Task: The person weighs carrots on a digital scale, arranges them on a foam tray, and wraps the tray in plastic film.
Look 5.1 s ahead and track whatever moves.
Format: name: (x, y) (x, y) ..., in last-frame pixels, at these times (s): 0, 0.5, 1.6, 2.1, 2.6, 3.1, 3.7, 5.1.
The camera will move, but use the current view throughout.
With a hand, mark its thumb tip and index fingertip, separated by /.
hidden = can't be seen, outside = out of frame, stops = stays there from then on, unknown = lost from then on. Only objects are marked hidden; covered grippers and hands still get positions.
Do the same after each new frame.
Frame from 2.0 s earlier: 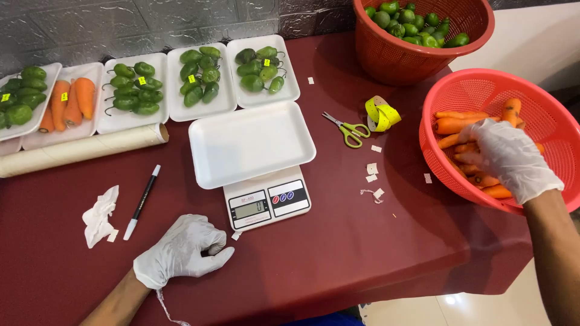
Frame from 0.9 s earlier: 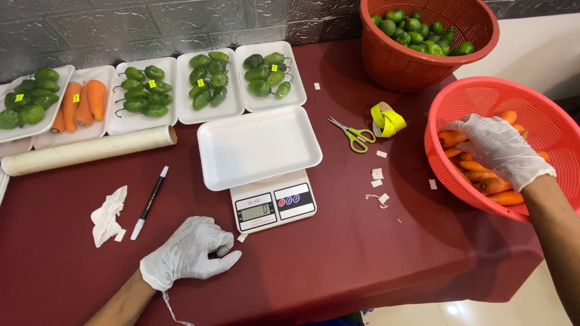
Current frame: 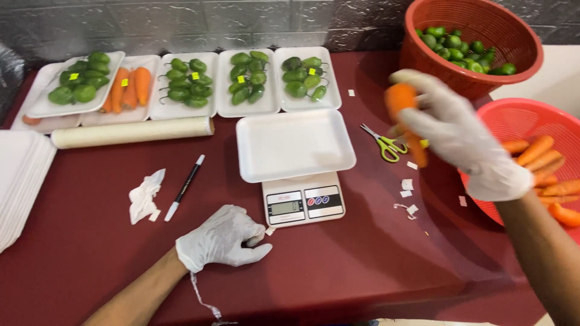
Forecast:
large tapered carrot: (405, 118) (282, 124) (288, 124) stops
slender carrot: hidden hidden hidden hidden hidden hidden (526, 157) (287, 137)
left hand: (267, 245)/(240, 244) (263, 250)/(239, 243) (266, 247)/(242, 243) (236, 185)/(231, 197) (233, 180)/(232, 189) (231, 184)/(233, 193) (231, 184)/(232, 193) (236, 184)/(234, 195)
right hand: (404, 114)/(393, 76) (287, 135)/(276, 115) (304, 116)/(297, 96) (301, 131)/(296, 112) (311, 109)/(305, 93) (513, 110)/(503, 91) (540, 159)/(524, 146) (295, 147)/(292, 129)

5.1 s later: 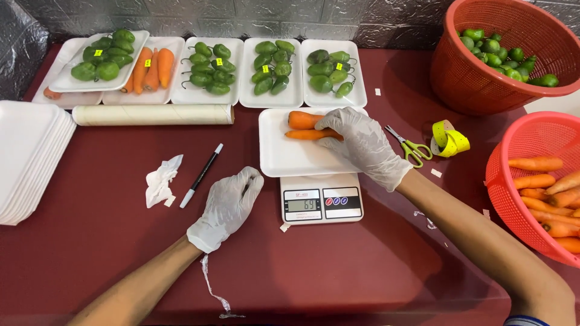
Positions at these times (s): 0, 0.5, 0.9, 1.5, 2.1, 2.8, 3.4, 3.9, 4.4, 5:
short thick carrot: hidden hidden hidden hidden (516, 119) (326, 143) (317, 146) stops
right hand: (322, 144)/(320, 126) (345, 115)/(339, 103) (508, 123)/(499, 107) (523, 165)/(509, 159) (526, 119)/(546, 81) (329, 153)/(334, 133) (324, 155)/(326, 139) (327, 138)/(329, 115) (319, 144)/(316, 107) (324, 152)/(317, 111)

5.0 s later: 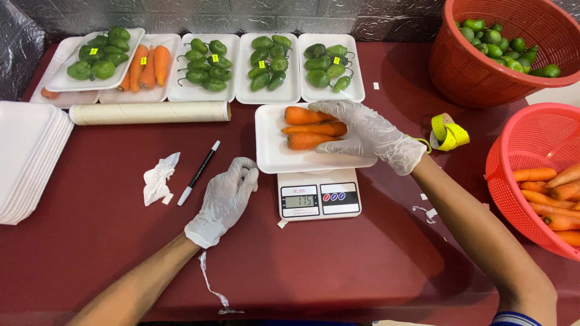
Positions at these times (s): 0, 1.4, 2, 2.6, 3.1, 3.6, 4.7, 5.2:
left hand: (253, 170)/(256, 175) (268, 175)/(271, 167) (261, 171)/(263, 146) (263, 172)/(258, 139) (264, 172)/(257, 141) (256, 168)/(258, 143) stops
right hand: (320, 148)/(313, 107) (319, 155)/(311, 109) (347, 148)/(344, 104) (559, 171)/(547, 155) (574, 170)/(561, 167) unknown

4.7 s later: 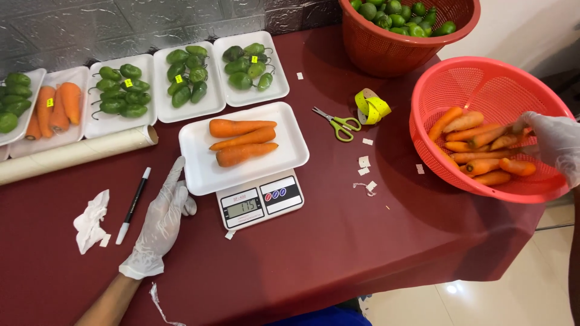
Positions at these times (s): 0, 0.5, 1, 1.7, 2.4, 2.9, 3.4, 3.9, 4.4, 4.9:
large tapered carrot: (239, 127) (239, 127) (239, 127) (239, 127) (239, 127) (239, 127) (239, 127) (221, 151) (214, 144) (179, 130)
slender carrot: (245, 139) (245, 139) (245, 139) (245, 139) (245, 139) (245, 139) (245, 139) (227, 164) (220, 157) (186, 141)
short thick carrot: (244, 153) (244, 153) (244, 153) (244, 153) (244, 153) (244, 153) (244, 153) (224, 180) (217, 171) (185, 157)
small ridged carrot: (509, 139) (494, 96) (256, 156) (257, 159) (257, 159) (257, 159) (257, 159) (238, 192) (231, 185) (200, 166)
white foam tray: (244, 148) (244, 148) (244, 148) (244, 148) (244, 148) (247, 143) (245, 144) (224, 171) (219, 167) (188, 154)
white digital kitchen scale: (258, 192) (258, 192) (258, 192) (258, 192) (258, 192) (258, 192) (258, 192) (258, 192) (258, 192) (246, 175)
left hand: (183, 189)/(179, 160) (183, 189)/(180, 158) (181, 183)/(178, 157) (181, 182)/(177, 156) (181, 181)/(182, 159) (186, 181)/(187, 159) (182, 180)/(183, 157) (157, 176)/(186, 162) (153, 176)/(175, 165) (117, 165)/(139, 156)
right hand: (517, 136)/(511, 128) (491, 118)/(488, 93) (266, 164)/(260, 144) (269, 113)/(266, 93) (290, 115)/(287, 88) (291, 118)/(290, 113) (285, 120)/(282, 128) (264, 144)/(263, 147) (288, 146)/(281, 128) (256, 190)/(253, 141)

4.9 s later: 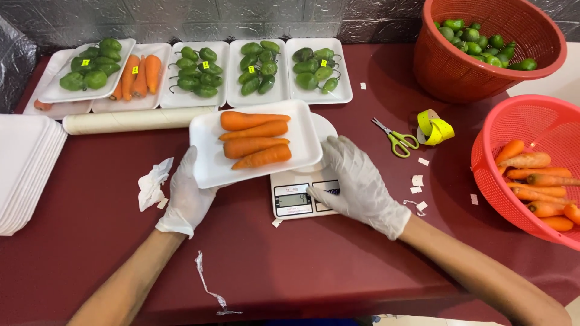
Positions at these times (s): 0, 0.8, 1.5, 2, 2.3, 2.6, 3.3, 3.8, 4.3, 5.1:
large tapered carrot: (251, 120) (235, 112) (246, 119) (250, 121) (251, 121) (253, 122) (255, 124) (272, 132) (292, 151) (291, 143)
slender carrot: (256, 131) (241, 121) (250, 129) (256, 131) (256, 131) (258, 133) (260, 134) (275, 144) (297, 160) (301, 148)
short thick carrot: (253, 146) (238, 136) (247, 142) (252, 145) (252, 145) (254, 145) (257, 148) (272, 157) (296, 174) (308, 163)
small ridged carrot: (264, 157) (251, 145) (259, 153) (262, 156) (263, 155) (264, 156) (266, 158) (280, 170) (305, 185) (323, 167)
white foam tray: (256, 143) (241, 134) (250, 141) (254, 143) (254, 144) (256, 144) (259, 146) (274, 155) (298, 172) (304, 162)
white digital kitchen scale: (306, 174) (337, 156) (385, 99) (389, 103) (388, 105) (387, 103) (381, 70) stops
left hand: (195, 141)/(211, 137) (180, 138)/(194, 133) (191, 144)/(205, 134) (194, 144)/(213, 133) (198, 136)/(211, 136) (201, 137)/(213, 137) (204, 138)/(216, 136) (219, 148)/(235, 143) (240, 166)/(245, 183) (248, 170)/(252, 152)
right hand: (311, 191)/(321, 143) (326, 171)/(336, 106) (374, 110)/(392, 58) (375, 113)/(386, 64) (373, 117)/(379, 66) (395, 150)/(385, 124) (395, 108)/(385, 96) (343, 133)/(337, 114) (331, 158)/(338, 136) (372, 137)/(366, 120)

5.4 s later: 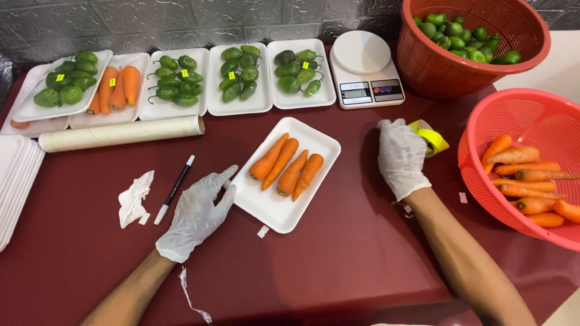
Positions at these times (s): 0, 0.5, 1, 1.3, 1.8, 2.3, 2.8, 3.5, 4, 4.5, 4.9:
large tapered carrot: (268, 158) (286, 169) (326, 168) (351, 159) (355, 155) (338, 167) stops
slender carrot: (281, 162) (295, 166) (331, 162) (356, 154) (363, 141) (362, 152) (362, 152) (362, 152) (362, 152) hidden hidden
short thick carrot: (292, 175) (310, 174) (346, 168) (372, 158) (375, 144) (376, 156) (376, 156) (376, 156) (376, 156) hidden hidden
small ridged carrot: (308, 175) (327, 172) (363, 166) (389, 170) (386, 160) (384, 148) stops
white foam tray: (285, 175) (300, 176) (339, 171) (366, 161) (369, 158) stops
roll of plastic film: (121, 134) (121, 134) (121, 134) (121, 134) (121, 134) (121, 134) (121, 134) (122, 134) (178, 105) (193, 162) (201, 178)
left hand: (234, 187)/(237, 170) (265, 204)/(259, 194) (312, 204)/(296, 210) (347, 202)/(331, 200) (330, 193)/(326, 170) (201, 178)/(202, 158) (144, 173)/(154, 155) (127, 145)/(125, 99) (177, 160)/(157, 125) (173, 180)/(209, 168) (193, 193)/(224, 168)
right hand: (389, 133)/(387, 131) (350, 138)/(343, 126) (358, 133)/(356, 132) (374, 124)/(378, 126) (362, 133)/(369, 112) (297, 221)/(284, 206) (335, 180)/(312, 162) (339, 178)/(314, 156) (311, 182)/(296, 159) (242, 61)/(209, 36) (223, 104)/(203, 64)

